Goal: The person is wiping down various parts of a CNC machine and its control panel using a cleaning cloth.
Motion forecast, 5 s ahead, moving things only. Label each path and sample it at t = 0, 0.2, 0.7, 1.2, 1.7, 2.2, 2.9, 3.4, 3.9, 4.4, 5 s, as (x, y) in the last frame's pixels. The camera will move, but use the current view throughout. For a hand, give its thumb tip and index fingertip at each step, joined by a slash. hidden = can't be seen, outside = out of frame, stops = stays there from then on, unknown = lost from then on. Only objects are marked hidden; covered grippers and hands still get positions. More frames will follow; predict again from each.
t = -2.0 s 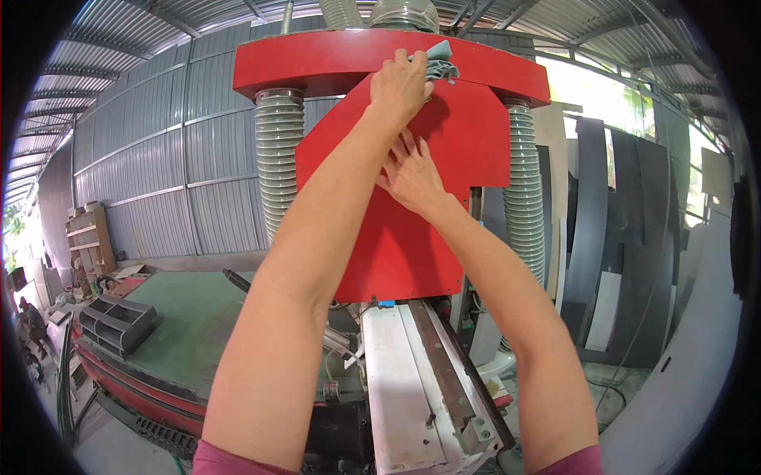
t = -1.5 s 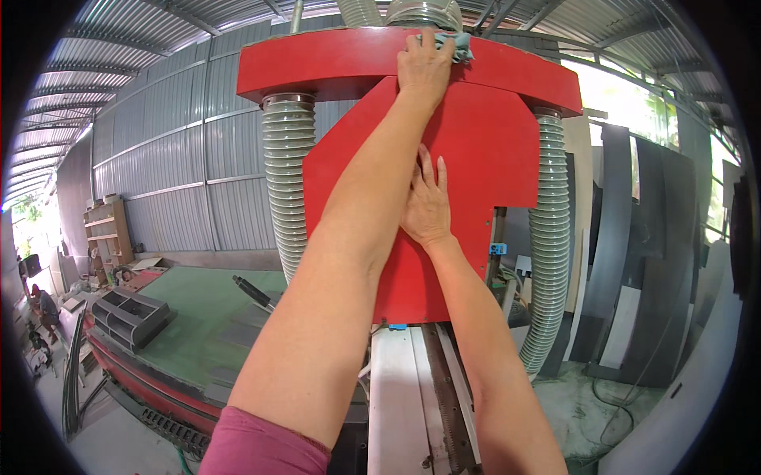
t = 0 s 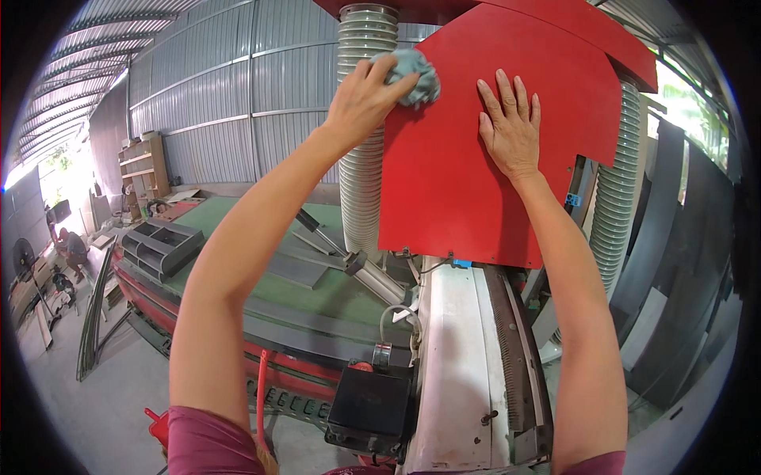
light blue cleaning cloth: (410, 76) (396, 113) (408, 212) (459, 94) (476, 66) (497, 81) (502, 226) (565, 68) (509, 237) (568, 53) (542, 136)
left hand: (384, 92)/(416, 75) (369, 128)/(399, 114) (393, 226)/(412, 212) (442, 134)/(428, 87) (425, 138)/(425, 105) (419, 140)/(419, 108) (465, 158)/(460, 120) (475, 160)/(471, 122) (488, 164)/(472, 116) (493, 207)/(499, 135) (484, 205)/(492, 130)
right hand: (485, 114)/(481, 81) (481, 115)/(479, 82) (482, 114)/(481, 79) (459, 95)/(467, 72) (485, 64)/(479, 35) (513, 99)/(494, 79) (519, 248)/(508, 241) (571, 76)/(565, 45) (532, 254)/(526, 253) (571, 82)/(564, 60) (553, 149)/(544, 149)

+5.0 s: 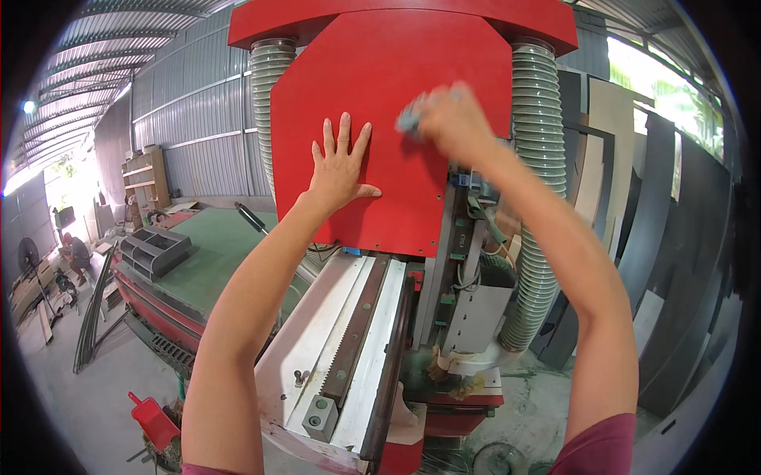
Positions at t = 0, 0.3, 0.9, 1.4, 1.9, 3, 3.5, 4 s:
light blue cleaning cloth: (411, 119) (455, 37) (490, 70) (509, 123) (525, 187) (481, 350) (404, 239) (371, 223)
right hand: (427, 129)/(417, 131) (468, 49)/(455, 34) (502, 94)/(484, 70) (476, 45)/(465, 25) (538, 197)/(522, 164) (483, 359)/(504, 323) (426, 252)/(411, 226) (387, 229)/(368, 218)

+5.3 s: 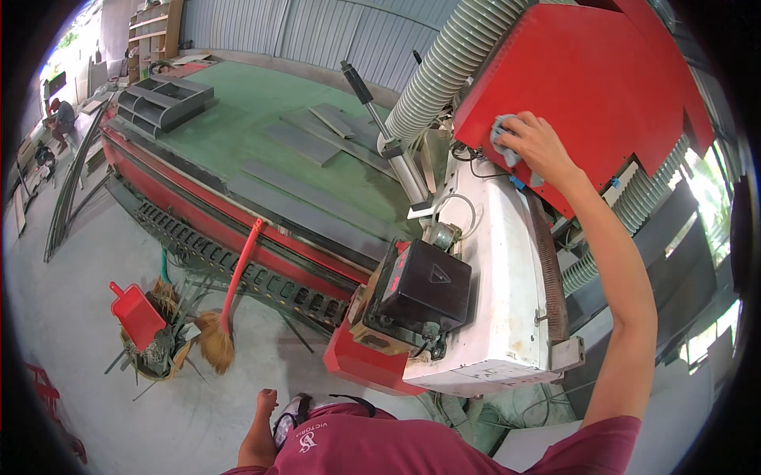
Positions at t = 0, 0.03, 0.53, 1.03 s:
light blue cleaning cloth: (507, 140) (514, 143) (533, 175) (573, 199)
left hand: (273, 391)/(276, 397) (271, 391)/(274, 397) (255, 392)/(255, 395) (243, 378)/(244, 382)
right hand: (515, 148)/(506, 145) (523, 151)/(515, 148) (542, 186)/(535, 181) (581, 210)/(575, 203)

